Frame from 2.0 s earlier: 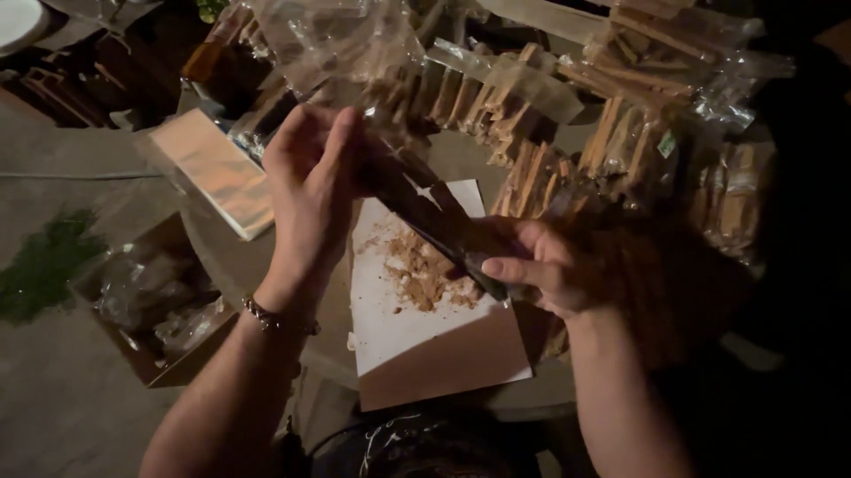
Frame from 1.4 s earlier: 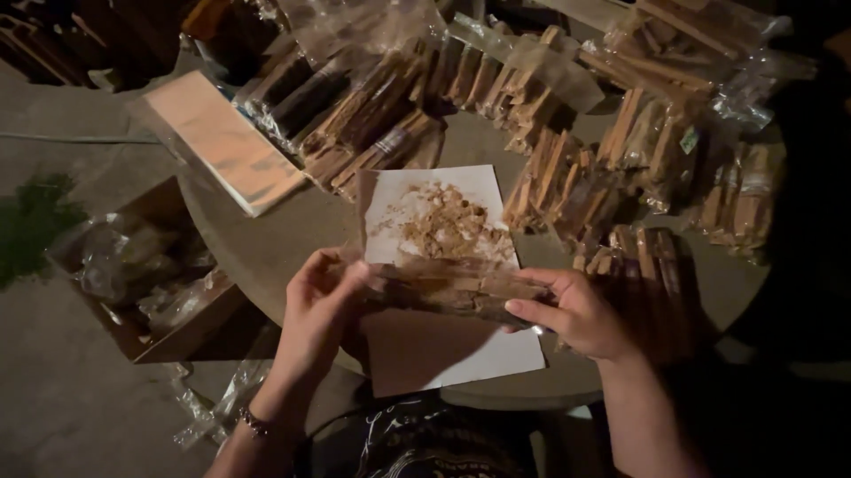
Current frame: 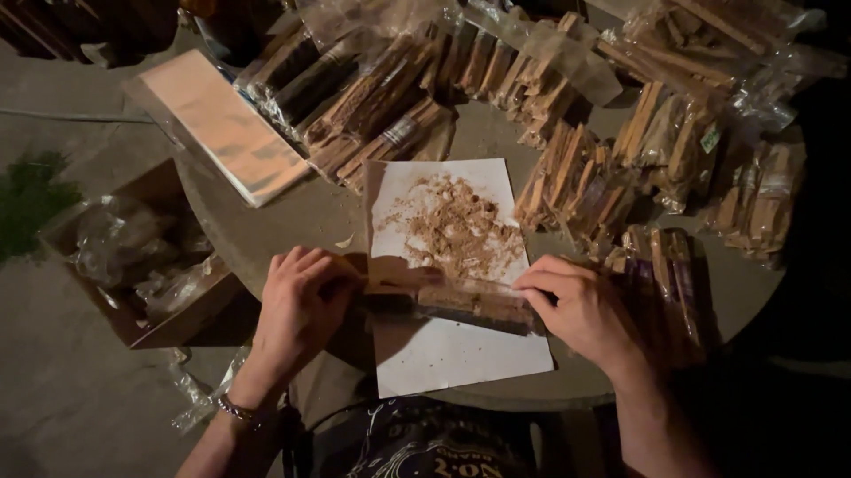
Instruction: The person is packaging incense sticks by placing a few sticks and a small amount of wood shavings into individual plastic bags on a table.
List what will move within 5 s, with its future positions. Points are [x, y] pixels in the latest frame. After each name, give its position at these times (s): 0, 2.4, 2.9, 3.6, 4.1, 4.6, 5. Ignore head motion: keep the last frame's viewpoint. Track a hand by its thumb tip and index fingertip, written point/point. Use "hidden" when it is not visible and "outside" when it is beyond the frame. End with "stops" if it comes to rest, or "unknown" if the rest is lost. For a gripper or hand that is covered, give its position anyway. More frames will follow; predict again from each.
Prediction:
clear plastic bag of incense sticks with a purple label: [452, 301] hidden hidden [467, 269] stops
left hand: [354, 289]/[358, 286] outside outside [608, 284]/[611, 298] [580, 307]/[572, 329] [590, 305]/[583, 324] [597, 311]/[593, 314]

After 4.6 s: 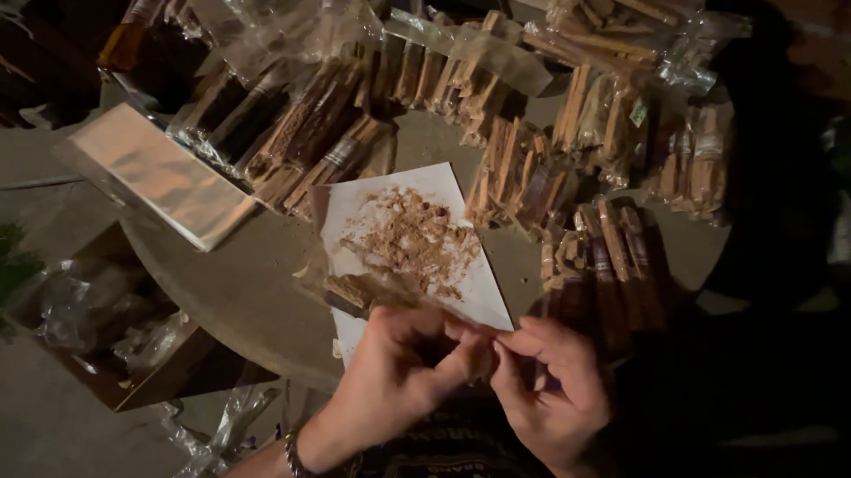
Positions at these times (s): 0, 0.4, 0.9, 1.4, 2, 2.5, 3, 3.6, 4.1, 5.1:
clear plastic bag of incense sticks with a purple label: [388, 303] [388, 303] [388, 303] [388, 303] [388, 303] [388, 303] [411, 327] [401, 336] [393, 341] [370, 347]
left hand: [489, 341]/[488, 359] [491, 349]/[494, 349] [415, 331]/[412, 322] [435, 370]/[443, 372] [350, 392]/[347, 400] [275, 328]/[287, 333] [280, 265]/[285, 291] [238, 349]/[249, 347] [314, 326]/[334, 324] [310, 412]/[313, 394]
right hand: [495, 351]/[527, 323] [503, 354]/[524, 333] [524, 321]/[551, 301] [466, 381]/[492, 358] [379, 385]/[364, 368] [448, 343]/[453, 310] [466, 332]/[464, 329] [466, 332]/[450, 323] [470, 323]/[449, 321] [345, 357]/[335, 363]

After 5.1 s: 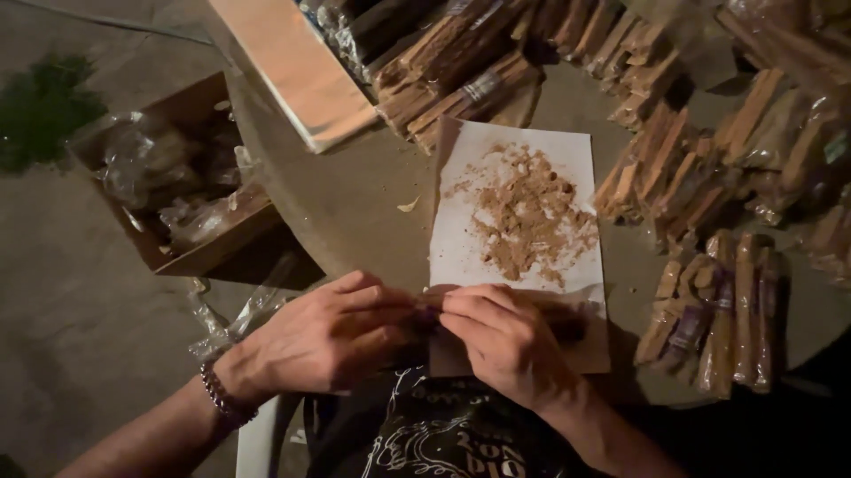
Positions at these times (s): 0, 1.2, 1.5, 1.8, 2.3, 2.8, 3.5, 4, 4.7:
clear plastic bag of incense sticks with a purple label: [495, 313] [524, 330] [538, 330] [513, 312] [521, 317] [512, 336] [507, 326] stops
left hand: [404, 354]/[412, 337] [426, 362]/[435, 359] [438, 360]/[447, 361] [448, 345]/[453, 353] [455, 321]/[458, 321] [500, 272]/[499, 275] [495, 193]/[480, 186] [514, 207]/[502, 193] [510, 213]/[504, 199]
right hand: [454, 312]/[439, 313] [458, 334]/[438, 329] [465, 330]/[458, 322] [486, 302]/[476, 280] [474, 266]/[442, 266] [499, 237]/[485, 231] [482, 226]/[475, 229] [480, 230]/[477, 239] [484, 232]/[482, 244]

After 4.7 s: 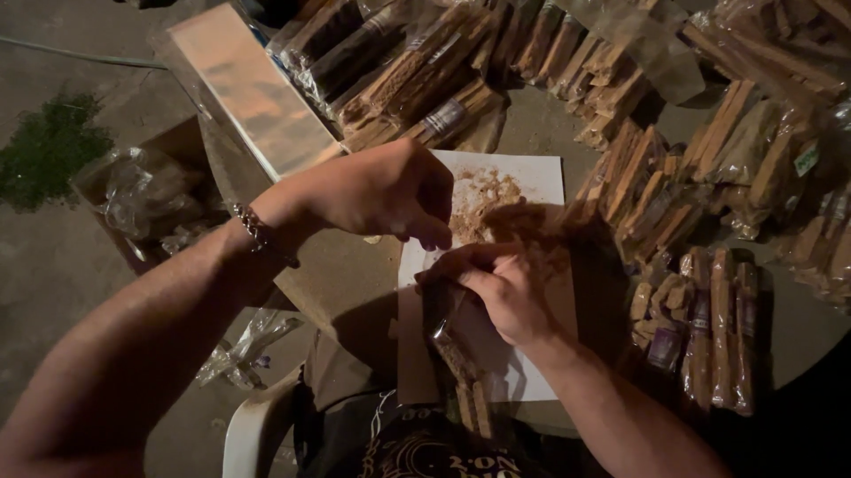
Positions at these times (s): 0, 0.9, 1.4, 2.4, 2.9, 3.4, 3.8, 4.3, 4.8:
clear plastic bag of incense sticks with a purple label: [461, 353] [465, 356] [470, 359] [470, 364] [472, 360] [465, 349] [480, 347] [482, 314] [524, 244]
left hand: [450, 246]/[449, 229] [464, 242]/[450, 236] [449, 238]/[466, 206] [453, 279]/[462, 273] [457, 302]/[462, 297] [465, 333]/[470, 315] [426, 343]/[471, 308] [461, 333]/[470, 289] [523, 237]/[507, 191]
right hand: [432, 263]/[432, 275] [432, 264]/[439, 274] [432, 249]/[438, 259] [475, 265]/[459, 243] [504, 316]/[482, 288] [468, 393]/[471, 362] [454, 408]/[469, 366] [507, 354]/[501, 329] [518, 278]/[501, 248]

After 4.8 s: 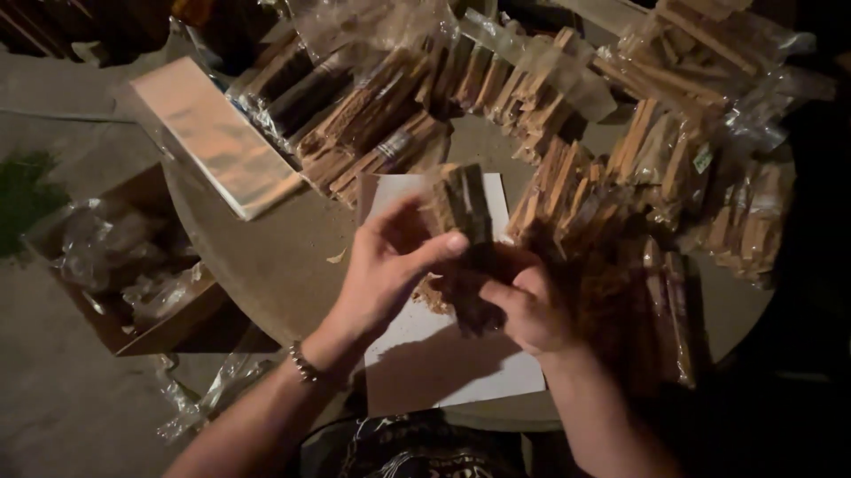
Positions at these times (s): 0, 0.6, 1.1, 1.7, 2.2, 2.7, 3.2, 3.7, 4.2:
clear plastic bag of incense sticks with a purple label: [465, 248] [479, 265] [494, 262] [514, 292] [516, 301] [530, 274] [596, 286] [708, 321] [619, 289]
left hand: [458, 240]/[446, 204] [495, 230]/[469, 257] [515, 224]/[479, 261] [504, 209]/[482, 268] [543, 283]/[501, 286] [531, 260]/[520, 276] [597, 263]/[598, 273] [720, 311]/[703, 325] [617, 242]/[625, 270]
right hand: [464, 280]/[448, 256] [454, 283]/[465, 296] [474, 284]/[475, 298] [548, 316]/[495, 314] [504, 335]/[497, 342] [536, 352]/[531, 314] [698, 440]/[675, 466] [714, 424]/[725, 382] [629, 345]/[612, 315]

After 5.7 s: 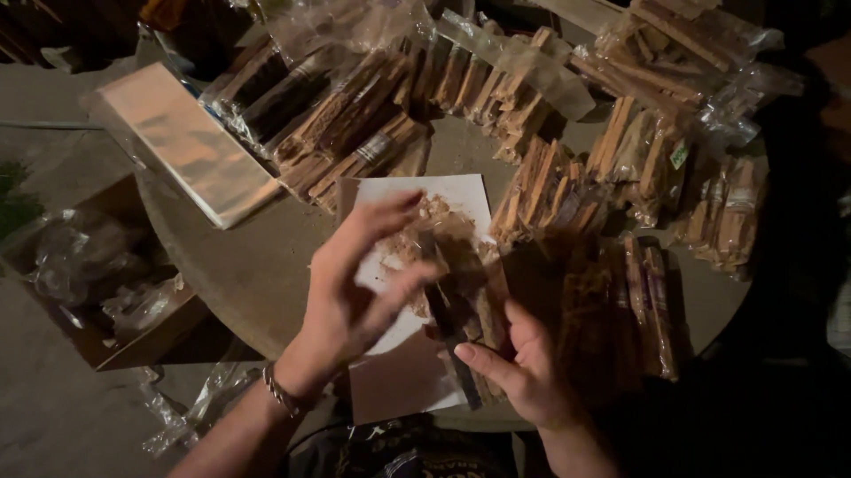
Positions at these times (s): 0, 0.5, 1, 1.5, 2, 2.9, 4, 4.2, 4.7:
clear plastic bag of incense sticks with a purple label: [465, 316] [462, 330] [468, 320] [508, 234] [529, 239] [493, 251] [455, 320] [453, 320] [454, 331]
left hand: [435, 270]/[425, 219] [455, 322]/[462, 302] [484, 189]/[432, 125] [589, 170]/[577, 79] [512, 291]/[499, 183] [501, 205]/[493, 193] [457, 246]/[456, 245] [450, 259]/[452, 245] [461, 320]/[456, 316]
right hand: [457, 347]/[452, 301] [458, 365]/[465, 295] [462, 365]/[457, 308] [553, 248]/[561, 221] [606, 157]/[539, 153] [520, 233]/[515, 192] [481, 250]/[482, 247] [480, 255]/[471, 254] [497, 338]/[501, 288]

